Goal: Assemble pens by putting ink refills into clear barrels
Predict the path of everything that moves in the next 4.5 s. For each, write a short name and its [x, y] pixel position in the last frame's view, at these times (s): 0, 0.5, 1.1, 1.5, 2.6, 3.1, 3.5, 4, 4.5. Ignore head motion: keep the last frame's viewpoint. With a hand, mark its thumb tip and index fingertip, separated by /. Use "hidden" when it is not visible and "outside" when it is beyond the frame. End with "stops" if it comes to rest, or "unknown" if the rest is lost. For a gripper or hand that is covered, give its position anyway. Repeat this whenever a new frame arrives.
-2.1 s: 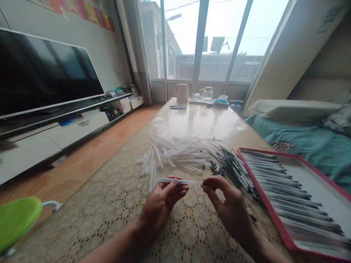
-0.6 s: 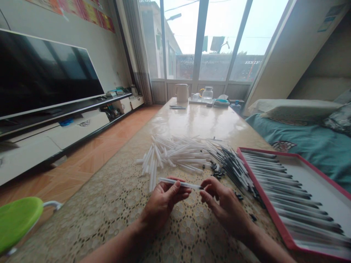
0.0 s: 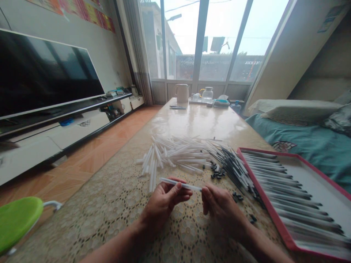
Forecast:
clear pen barrel: [180, 185] [180, 183] [181, 185] [181, 185] [200, 174] [201, 173] [205, 182] [198, 186] [195, 192]
left hand: [183, 183]/[184, 183] [182, 183]/[183, 183] [183, 184]/[184, 184] [184, 184]/[185, 184] [169, 175]/[180, 175] [171, 166]/[176, 168] [186, 183]/[185, 182] [183, 181]/[182, 183] [186, 184]/[183, 186]
right hand: [203, 189]/[205, 206] [201, 192]/[201, 196] [203, 189]/[203, 202] [202, 189]/[206, 207] [207, 185]/[206, 190] [210, 184]/[206, 181] [218, 188]/[214, 186] [213, 191]/[210, 192] [203, 195]/[202, 200]

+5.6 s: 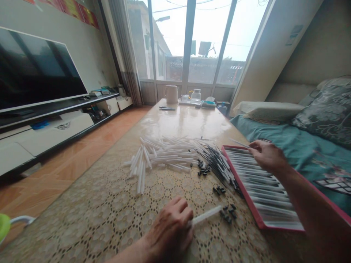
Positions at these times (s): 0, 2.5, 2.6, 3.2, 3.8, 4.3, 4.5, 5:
clear pen barrel: [203, 217] [171, 186] [170, 186] [165, 183] [152, 177] [156, 178] [167, 183] [164, 180]
thin black ink refill: hidden hidden hidden hidden [192, 179] [181, 183] [174, 184] hidden
left hand: [189, 228]/[192, 227] [176, 182]/[174, 185] [175, 180]/[173, 185] [171, 179]/[168, 181] [156, 174]/[158, 178] [162, 176]/[162, 178] [170, 181]/[172, 183] [167, 179]/[168, 179]
right hand: [248, 150]/[247, 149] [254, 223]/[253, 219] [240, 206]/[240, 205] [218, 152]/[218, 153] [201, 183]/[200, 186] [196, 189]/[194, 190] [193, 189]/[190, 186] [210, 175]/[206, 174]

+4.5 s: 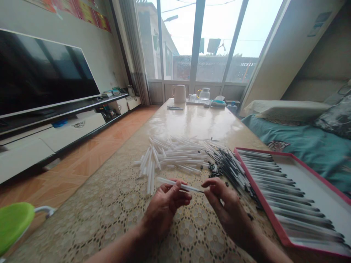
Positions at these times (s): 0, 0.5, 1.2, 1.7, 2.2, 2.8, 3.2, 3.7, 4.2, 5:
clear pen barrel: [178, 185] [175, 181] [176, 183] [178, 184] [179, 187] [180, 186] [180, 187] [180, 187] [180, 186] [198, 175]
left hand: [181, 183]/[183, 185] [178, 181]/[179, 181] [181, 183]/[182, 181] [183, 184]/[184, 183] [185, 186]/[187, 186] [185, 186]/[187, 186] [185, 187]/[188, 186] [185, 186]/[188, 187] [185, 186]/[188, 186] [172, 180]/[176, 166]
right hand: [206, 194]/[202, 190] [223, 178]/[218, 177] [204, 187]/[204, 187] [199, 192]/[201, 191] [203, 188]/[202, 201] [202, 193]/[201, 197] [202, 192]/[202, 201] [203, 192]/[203, 204] [203, 193]/[202, 198] [210, 188]/[206, 189]

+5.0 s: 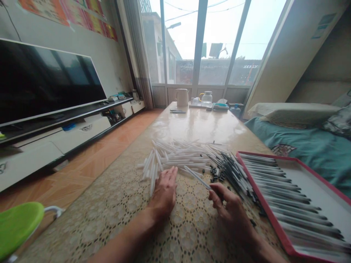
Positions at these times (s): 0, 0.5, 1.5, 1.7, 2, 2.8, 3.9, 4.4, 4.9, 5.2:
clear pen barrel: [200, 179] [202, 185] [199, 191] [197, 194] [197, 198] [199, 196] [247, 156] hidden hidden hidden
left hand: [174, 183]/[179, 169] [172, 184]/[178, 179] [183, 182]/[181, 187] [186, 186]/[183, 190] [190, 192]/[187, 195] [190, 194]/[189, 189] [182, 184]/[181, 181] [185, 187]/[185, 187] [182, 182]/[186, 185] [182, 182]/[187, 186]
right hand: [212, 192]/[208, 192] [216, 194]/[214, 197] [215, 199]/[213, 201] [208, 201]/[206, 202] [205, 204]/[207, 211] [205, 201]/[205, 214] [242, 158]/[240, 157] [205, 174]/[203, 175] [218, 180]/[219, 183] [235, 185]/[235, 185]

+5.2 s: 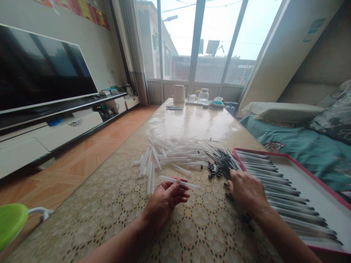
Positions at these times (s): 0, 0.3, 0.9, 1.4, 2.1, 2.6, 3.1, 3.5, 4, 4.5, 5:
clear pen barrel: [180, 182] [179, 182] [165, 175] [180, 181] stops
thin black ink refill: hidden hidden [206, 182] [186, 183] hidden hidden hidden hidden hidden hidden hidden
small black pen tip: hidden hidden hidden hidden hidden [208, 176] [203, 179] [199, 184] stops
left hand: [182, 179]/[186, 183] [180, 178]/[183, 182] [166, 172]/[169, 174] [181, 181]/[183, 181] [179, 180]/[182, 180] [181, 180]/[182, 180] [180, 180]/[182, 180] [182, 181]/[183, 180] stops
right hand: [231, 180]/[232, 181] [232, 180]/[232, 182] [214, 187]/[216, 191] [205, 189]/[203, 186] [213, 177]/[209, 175] [209, 179]/[207, 179] [207, 181]/[204, 180] [199, 187]/[199, 186] [198, 185]/[198, 187] [202, 189]/[200, 196] [200, 188]/[198, 191]

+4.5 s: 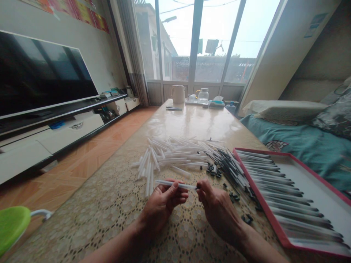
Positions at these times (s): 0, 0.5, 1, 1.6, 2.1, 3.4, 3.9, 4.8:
clear pen barrel: [177, 185] [176, 183] [177, 184] [175, 183] [177, 184] [194, 173] [196, 174] [197, 178]
left hand: [180, 184]/[181, 185] [180, 183]/[181, 184] [181, 184]/[182, 184] [180, 183]/[182, 185] [181, 184]/[184, 185] [165, 178]/[170, 167] [168, 182]/[175, 172] [171, 182]/[178, 179]
right hand: [200, 191]/[199, 197] [198, 190]/[196, 193] [199, 189]/[200, 199] [200, 188]/[198, 193] [199, 189]/[200, 201] [204, 184]/[201, 188] [205, 184]/[202, 185] [211, 186]/[208, 187]

